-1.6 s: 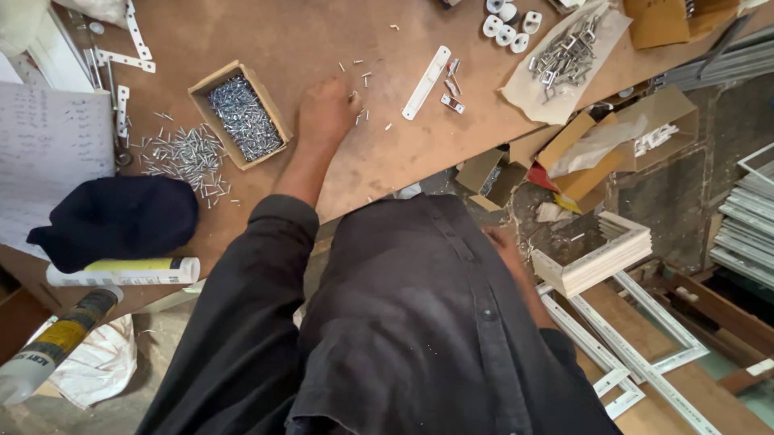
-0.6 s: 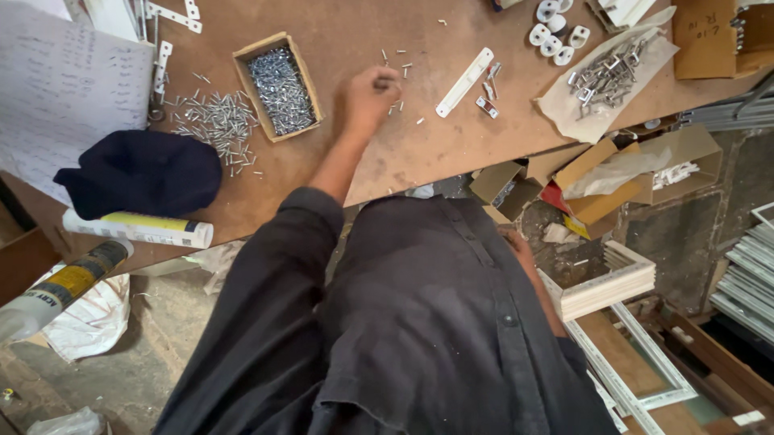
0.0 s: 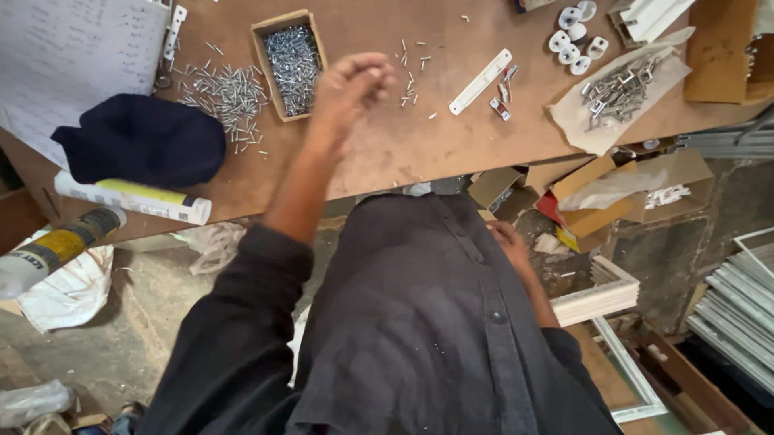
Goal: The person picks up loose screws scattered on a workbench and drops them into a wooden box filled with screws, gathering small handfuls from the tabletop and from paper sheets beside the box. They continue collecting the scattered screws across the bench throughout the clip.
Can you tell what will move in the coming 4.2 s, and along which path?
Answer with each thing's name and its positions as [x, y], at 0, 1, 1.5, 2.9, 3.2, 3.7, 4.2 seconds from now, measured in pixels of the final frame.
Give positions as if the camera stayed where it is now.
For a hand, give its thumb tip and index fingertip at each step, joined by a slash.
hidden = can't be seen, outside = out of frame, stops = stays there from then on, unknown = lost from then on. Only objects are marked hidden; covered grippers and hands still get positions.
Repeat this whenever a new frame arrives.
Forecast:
left hand: [371, 71]/[379, 61] [341, 222]/[334, 217] [346, 297]/[339, 298] [351, 280]/[340, 276] [340, 272]/[330, 268] [349, 276]/[338, 273] [353, 283]/[342, 279]
right hand: [487, 224]/[485, 219] [444, 82]/[442, 71] [427, 73]/[417, 68] [423, 78]/[417, 75] [420, 72]/[419, 67] [408, 90]/[413, 83] [427, 60]/[425, 65]

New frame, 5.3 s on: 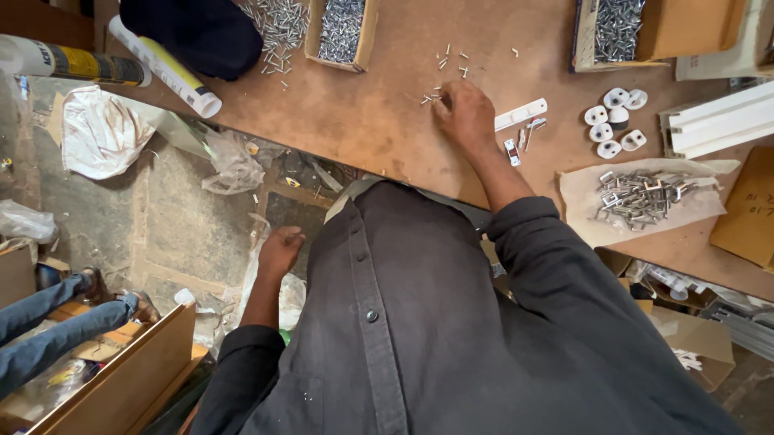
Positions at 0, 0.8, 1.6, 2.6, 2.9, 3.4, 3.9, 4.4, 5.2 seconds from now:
left hand: [304, 235]/[297, 228] [308, 223]/[303, 216] [291, 219]/[286, 212] [272, 199]/[273, 193] [235, 153]/[236, 150] [302, 108]/[304, 101] [406, 95]/[418, 81] [412, 92]/[416, 84] [381, 101]/[376, 96]
right hand: [435, 101]/[444, 95] [619, 52]/[575, 39] [392, 105]/[395, 99] [261, 12]/outside [338, 97]/[347, 90] [355, 173]/[361, 169] [421, 203]/[425, 200] [462, 194]/[467, 190] [448, 83]/[451, 67]

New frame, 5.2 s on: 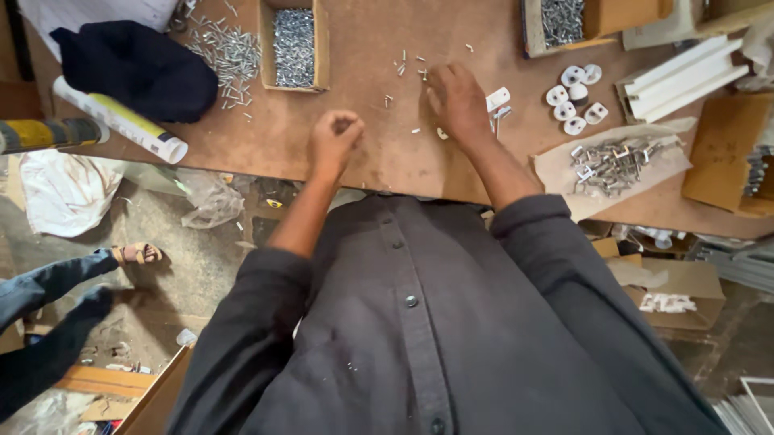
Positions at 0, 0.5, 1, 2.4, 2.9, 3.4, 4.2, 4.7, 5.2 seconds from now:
handful of silver screws: hidden hidden [480, 160] [465, 132] hidden hidden [455, 123] [432, 132] [377, 135]
left hand: [363, 120]/[358, 115] [347, 144]/[348, 136] [393, 105]/[387, 98] [392, 120]/[386, 116] [370, 132]/[368, 124] [393, 99]/[385, 109] [392, 107]/[387, 106] [405, 125]/[406, 117] [369, 109]/[381, 117]
right hand: [428, 91]/[429, 75] [417, 72]/[410, 64] [486, 141]/[481, 146] [458, 108]/[460, 117] [420, 62]/[422, 55] [419, 69]/[428, 54] [472, 103]/[450, 103] [459, 103]/[422, 108] [414, 121]/[381, 110]

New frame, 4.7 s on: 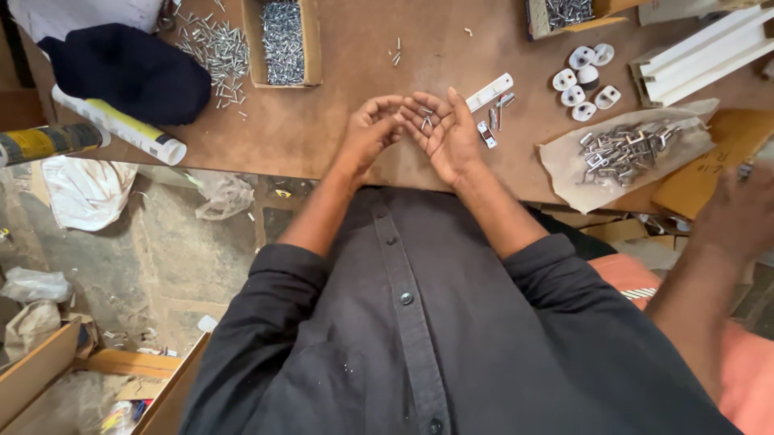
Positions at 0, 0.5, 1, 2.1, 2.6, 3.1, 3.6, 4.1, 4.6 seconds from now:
handful of silver screws: [427, 121] [371, 127] [320, 108] hidden hidden hidden hidden hidden hidden
left hand: [398, 115]/[400, 107] [361, 100]/[373, 107] [305, 85]/[326, 82] [227, 39]/[229, 20] [265, 65]/[243, 17] [262, 67]/[241, 16] [263, 68]/[242, 17] [261, 56]/[242, 10] [257, 69]/[233, 31]
right hand: [454, 89]/[416, 96] [403, 113]/[370, 102] [473, 121]/[438, 125] [443, 142]/[423, 147] [437, 133]/[426, 135] [448, 131]/[438, 132] [447, 134]/[438, 134] [445, 144]/[437, 146] [438, 134]/[431, 135]

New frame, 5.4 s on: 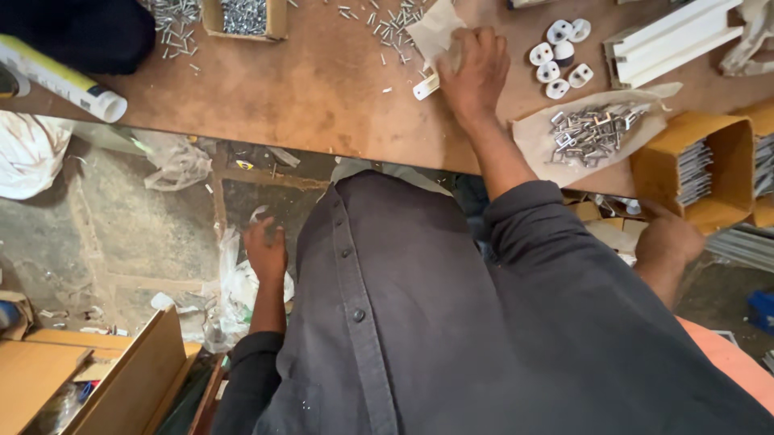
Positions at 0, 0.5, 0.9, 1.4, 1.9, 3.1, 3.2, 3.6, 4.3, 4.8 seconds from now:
white flat strip with holes: [428, 86] [428, 86] [428, 86] [428, 86] [445, 75] [508, 43] stops
small beige paper packet: [438, 34] [478, 30] [622, 36] [615, 14] [594, 27] stops
left hand: [280, 228]/[270, 218] [267, 185]/[264, 174] [227, 161]/[224, 153] [285, 209]/[280, 202] [283, 187]/[277, 180] [292, 203]/[284, 195] [292, 208]/[284, 199] [295, 203]/[289, 196] stops
right hand: [442, 58]/[455, 35] [517, 30]/[527, 29] [655, 22]/[657, 28] outside [467, 77]/[457, 58] [442, 48]/[445, 40] [441, 44]/[445, 41] [483, 27]/[478, 25] [435, 39]/[440, 35] outside

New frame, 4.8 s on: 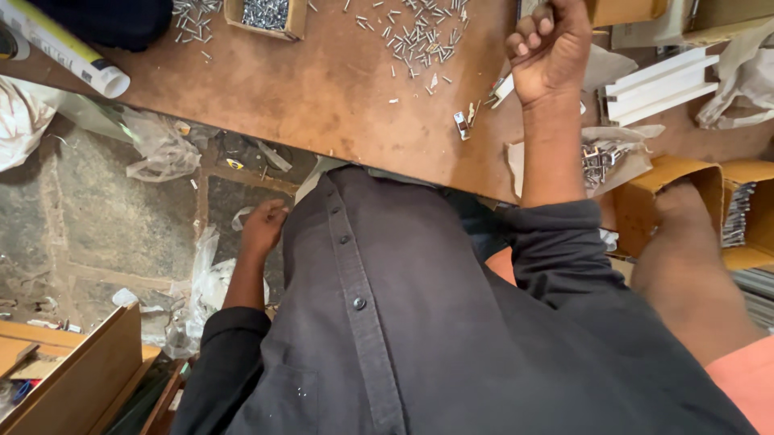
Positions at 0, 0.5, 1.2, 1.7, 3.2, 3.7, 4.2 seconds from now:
few silver screws: hidden [473, 55] [408, 40] hidden hidden hidden hidden
left hand: [288, 207]/[282, 199] [287, 208]/[281, 199] [281, 210]/[279, 201] [270, 220]/[263, 212] [264, 244]/[257, 237] stops
right hand: outside/[559, 15] [510, 32]/[477, 29] [410, 48]/[399, 17] outside [476, 2]/outside unknown

